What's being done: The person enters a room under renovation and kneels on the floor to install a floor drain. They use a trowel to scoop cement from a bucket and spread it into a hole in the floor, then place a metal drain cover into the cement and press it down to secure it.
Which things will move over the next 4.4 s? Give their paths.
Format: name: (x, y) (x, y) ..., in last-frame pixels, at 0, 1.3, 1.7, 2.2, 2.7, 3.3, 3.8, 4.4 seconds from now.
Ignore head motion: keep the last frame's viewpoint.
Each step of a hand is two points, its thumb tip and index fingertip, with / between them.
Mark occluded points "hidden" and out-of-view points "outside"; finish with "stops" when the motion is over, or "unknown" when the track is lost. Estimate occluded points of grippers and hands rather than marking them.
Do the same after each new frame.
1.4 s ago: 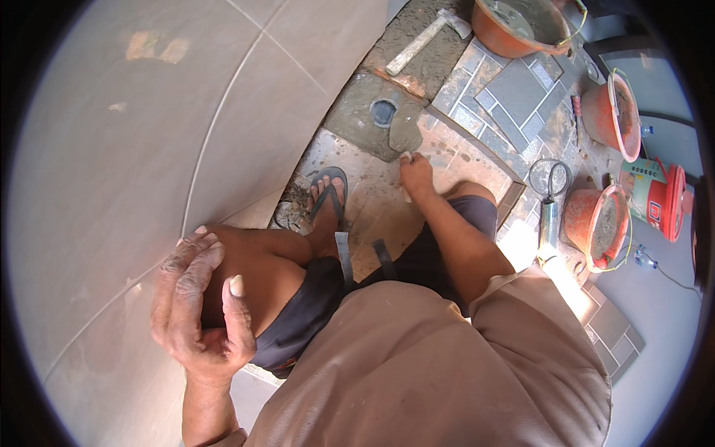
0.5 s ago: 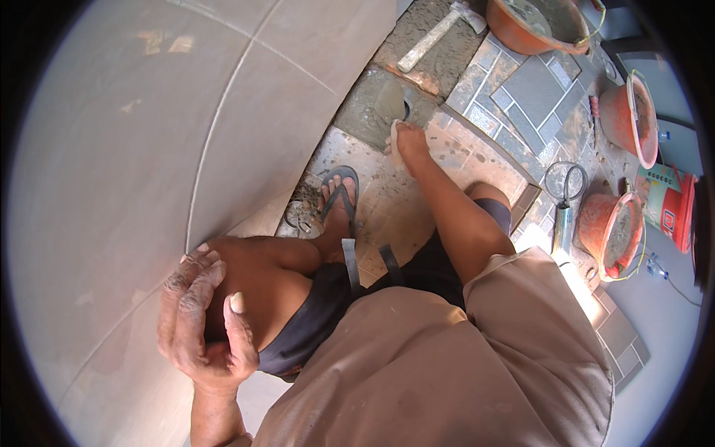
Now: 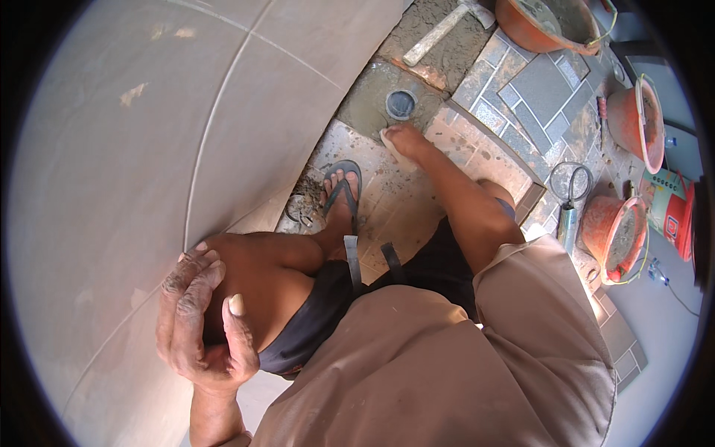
cement-covered trowel with a pale handle: (378, 126) (394, 130) (428, 140) (427, 126) (404, 151) (387, 164) (419, 161) (397, 144)
right hand: (387, 126)/(386, 134) (411, 132)/(414, 129) (449, 144)/(452, 139) (433, 128)/(422, 134) (406, 156)/(396, 160) (389, 174)/(379, 183) (416, 172)/(424, 175) (388, 164)/(394, 162)

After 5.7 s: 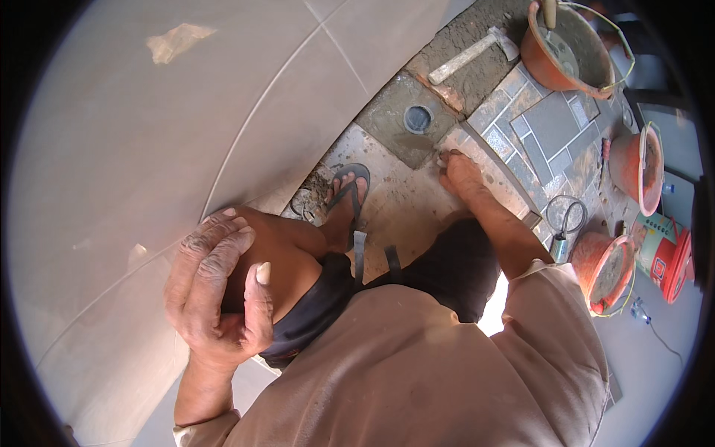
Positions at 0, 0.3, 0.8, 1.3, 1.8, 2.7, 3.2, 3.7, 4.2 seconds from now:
cement-covered trowel with a pale handle: (430, 154) (424, 166) (412, 116) (399, 130) (416, 113) (386, 136) (423, 116) (423, 138) (561, 244)
left hand: (258, 263)/(247, 236) (255, 264)/(245, 236) (254, 263)/(247, 235) (257, 258)/(246, 235) (257, 258)/(246, 234) (257, 262)/(248, 234) (257, 261)/(246, 237) (259, 260)/(252, 232) (238, 251)/(231, 228)
right hand: (443, 171)/(442, 158) (429, 178)/(433, 175) (408, 128)/(408, 134) (406, 136)/(414, 134) (414, 116)/(415, 122) (391, 138)/(396, 139) (422, 125)/(427, 130) (417, 150)/(420, 155) (539, 268)/(546, 263)

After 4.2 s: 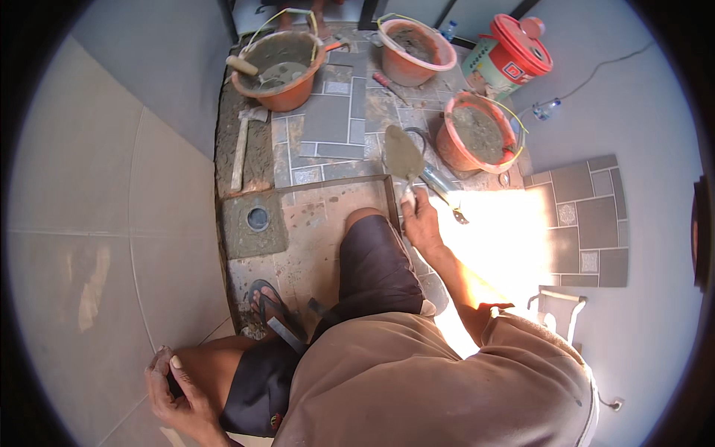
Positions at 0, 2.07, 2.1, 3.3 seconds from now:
cement-covered trowel with a pale handle: (406, 168) (290, 205) (282, 201) (268, 216)
left hand: (174, 362)/(169, 356) (382, 242)/(377, 234) (379, 241)/(376, 231) (378, 269)/(374, 260)
right hand: (411, 201)/(416, 191) (314, 227)/(309, 214) (306, 224)/(300, 209) (274, 230)/(279, 222)

